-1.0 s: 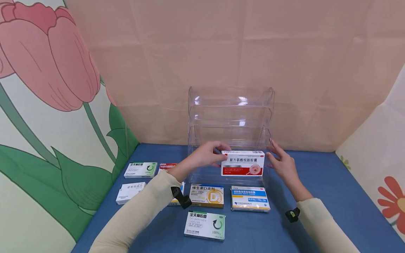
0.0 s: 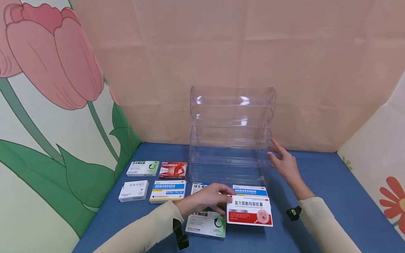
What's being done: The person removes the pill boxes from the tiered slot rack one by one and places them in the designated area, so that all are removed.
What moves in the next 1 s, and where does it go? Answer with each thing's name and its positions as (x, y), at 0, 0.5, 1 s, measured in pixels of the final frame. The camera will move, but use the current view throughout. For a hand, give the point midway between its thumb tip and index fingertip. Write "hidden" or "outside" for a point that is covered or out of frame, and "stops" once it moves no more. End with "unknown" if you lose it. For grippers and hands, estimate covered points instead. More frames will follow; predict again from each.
red and white pill box: (249, 211) (256, 228) (258, 229)
left hand: (232, 199) (238, 214) (241, 217)

